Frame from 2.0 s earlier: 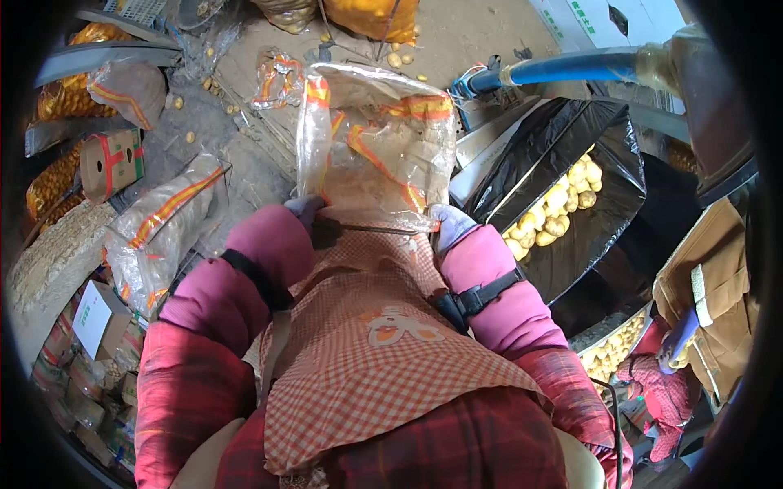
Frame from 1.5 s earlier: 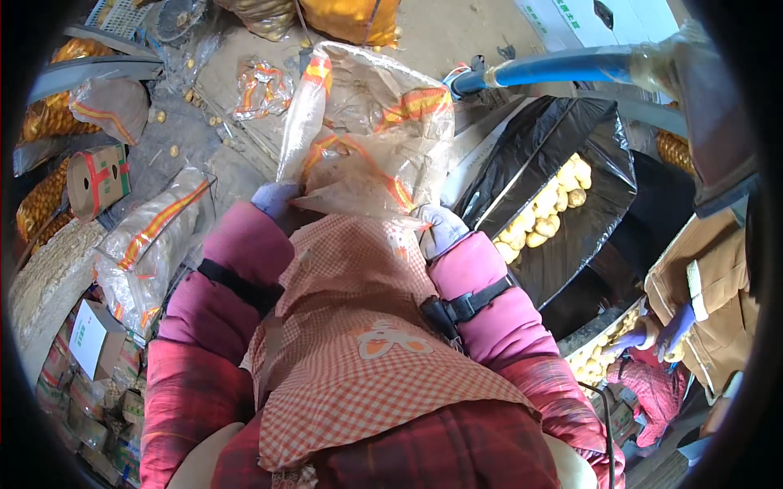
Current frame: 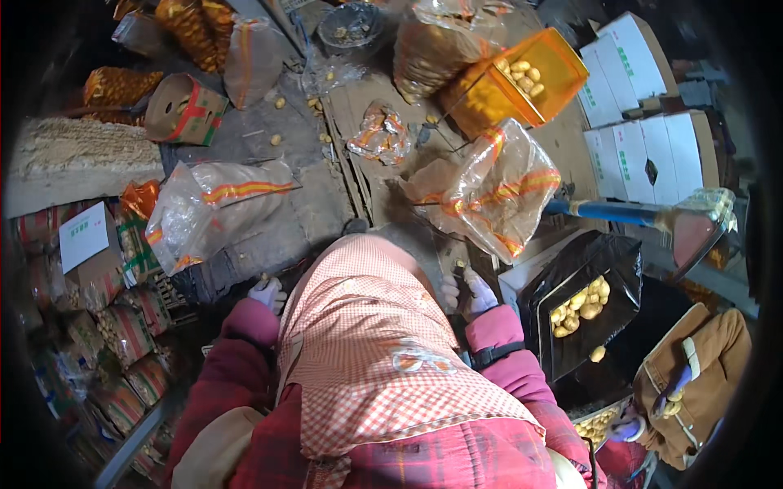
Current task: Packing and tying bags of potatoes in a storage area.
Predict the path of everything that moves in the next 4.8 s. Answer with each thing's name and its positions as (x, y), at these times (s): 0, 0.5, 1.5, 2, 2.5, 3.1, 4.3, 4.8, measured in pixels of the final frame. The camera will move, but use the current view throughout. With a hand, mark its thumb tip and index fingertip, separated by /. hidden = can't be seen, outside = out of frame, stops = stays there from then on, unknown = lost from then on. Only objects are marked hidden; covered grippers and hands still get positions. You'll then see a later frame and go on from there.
small crumpled plastic bag: (380, 133) (380, 133) (385, 155) (247, 123) (212, 122) hidden hidden hidden
blue plastic string: hidden hidden hidden hidden (293, 3) hidden hidden (300, 35)
left hand: (273, 279)/(276, 288) (209, 190)/(191, 178) (194, 184)/(188, 177) (209, 186)/(202, 179) (217, 204)/(206, 203) (297, 34)/(292, 42) (300, 51)/(300, 53) (303, 38)/(302, 38)
right hand: (467, 272)/(455, 271) (421, 212)/(421, 218) (411, 128)/(424, 124) (259, 125)/(261, 110) (347, 120)/(350, 122) (402, 53)/(403, 58) (370, 48)/(368, 59) (372, 46)/(370, 57)

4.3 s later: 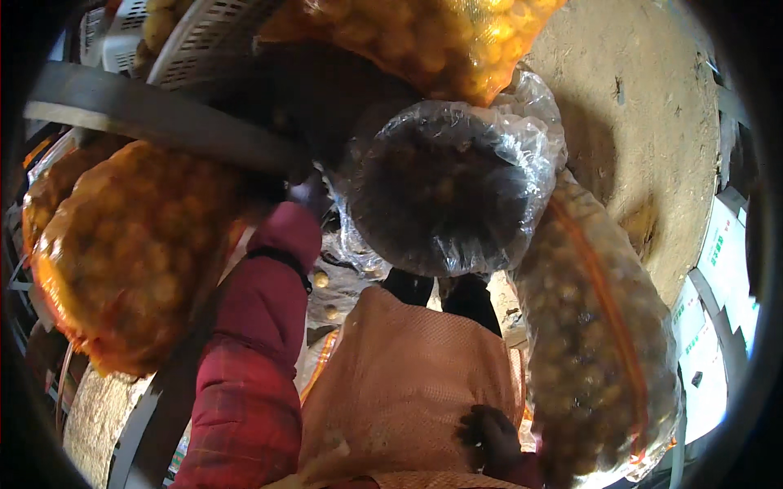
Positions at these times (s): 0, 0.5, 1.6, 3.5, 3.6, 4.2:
left hand: (316, 169)/(317, 167) (313, 158)/(309, 151) unknown

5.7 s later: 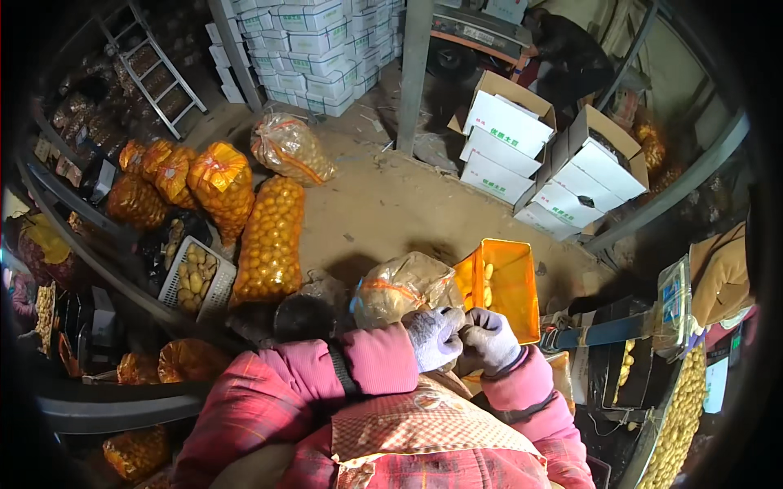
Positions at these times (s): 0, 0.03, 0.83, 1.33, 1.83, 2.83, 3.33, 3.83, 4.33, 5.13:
blue plastic string: (462, 324) (463, 324) (430, 276) (413, 303) (445, 314) (485, 335) (480, 328) (486, 335) (485, 332) (497, 323)
left hand: (460, 340)/(454, 332) (460, 341)/(454, 333) (415, 277)/(422, 273) (422, 285)/(424, 285) (452, 290)/(459, 291) (469, 340)/(472, 337) (471, 337)/(472, 330) (481, 331)/(485, 325) (470, 334)/(481, 327) (480, 329)/(480, 328)
right hand: (465, 332)/(463, 337) (461, 332)/(457, 336) (440, 277)/(441, 277) (427, 297)/(437, 290) (424, 337)/(423, 335) (498, 335)/(494, 337) (487, 325)/(483, 329) (500, 325)/(494, 329) (489, 326)/(483, 331) (517, 329)/(507, 332)

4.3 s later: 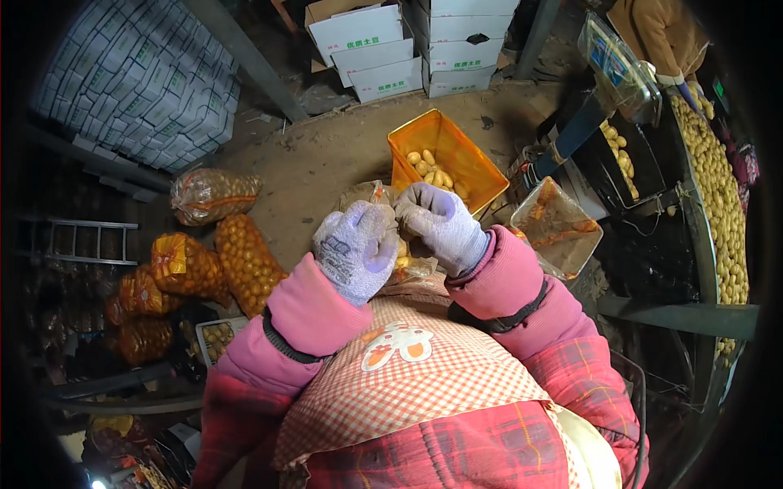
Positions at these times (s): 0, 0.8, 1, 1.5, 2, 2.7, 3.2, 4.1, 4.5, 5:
blue plastic string: (398, 220) (399, 204) (401, 202) (400, 198) (396, 193) (398, 199) (405, 203) (396, 221) (388, 210) (396, 212)
left hand: (385, 232)/(387, 219) (391, 221)/(393, 220) (392, 217)/(393, 216) (393, 211)/(396, 217) (389, 210)/(396, 215) (390, 215)/(398, 218) (399, 218)/(399, 209) (391, 231)/(390, 228) (382, 230)/(387, 218) (393, 227)/(394, 212)
right hand: (397, 212)/(397, 220) (418, 195)/(411, 206) (414, 194)/(406, 201) (415, 174)/(404, 196) (407, 200)/(400, 182) (408, 198)/(404, 189) (421, 194)/(408, 199) (407, 213)/(399, 214) (405, 209)/(401, 218) (408, 207)/(403, 213)

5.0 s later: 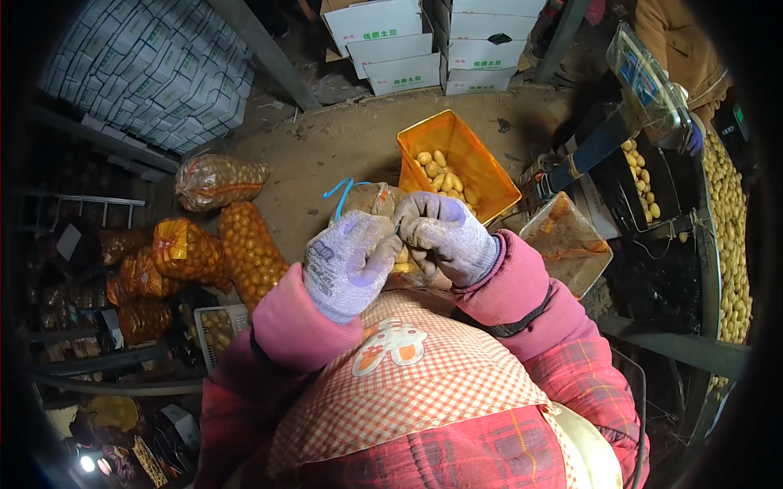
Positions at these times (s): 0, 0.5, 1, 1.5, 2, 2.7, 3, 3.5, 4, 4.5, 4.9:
blue plastic string: (394, 230) (391, 237) (371, 244) (381, 244) (364, 214) (367, 239) (341, 256) (292, 254) (260, 259) (255, 258) (252, 271)
left hand: (390, 245)/(391, 230) (383, 253)/(394, 241) (354, 229)/(356, 220) (361, 244)/(363, 237) (359, 224)/(363, 218) (362, 256)/(359, 254) (335, 279)/(326, 279) (288, 270)/(287, 270) (237, 253)/(232, 254) (251, 263)/(254, 264) (225, 247)/(236, 251)
right hand: (406, 227)/(401, 232) (411, 235)/(403, 242) (376, 258)/(379, 267) (385, 232)/(376, 252) (381, 226)/(377, 233) (376, 247)/(379, 240) (342, 261)/(346, 265) (299, 270)/(306, 253) (334, 232)/(332, 232) (274, 273)/(261, 258) (267, 258)/(270, 256)

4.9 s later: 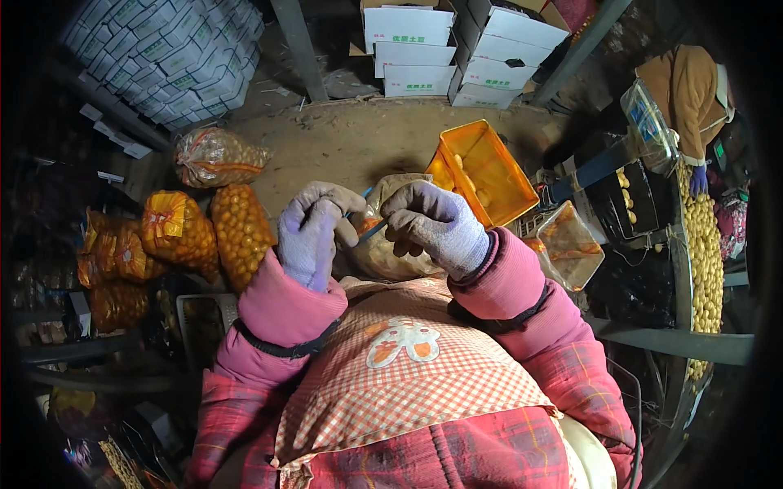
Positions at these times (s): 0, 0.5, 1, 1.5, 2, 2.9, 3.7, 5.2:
blue plastic string: (372, 230) (388, 209) (394, 213) (410, 199) (435, 194) (403, 202) (414, 243) (407, 195)
left hand: (342, 201)/(354, 207) (373, 230)/(387, 223) (379, 235)/(393, 230) (398, 222)/(404, 224) (416, 195)/(420, 198) (405, 214)/(412, 212) (134, 216)/(133, 223) (420, 223)/(442, 233)
right hand: (396, 217)/(393, 217) (407, 216)/(396, 199) (406, 217)/(398, 210) (415, 228)/(414, 217) (449, 207)/(449, 187) (420, 230)/(421, 206) (615, 264)/(620, 264) (496, 20)/(427, 30)

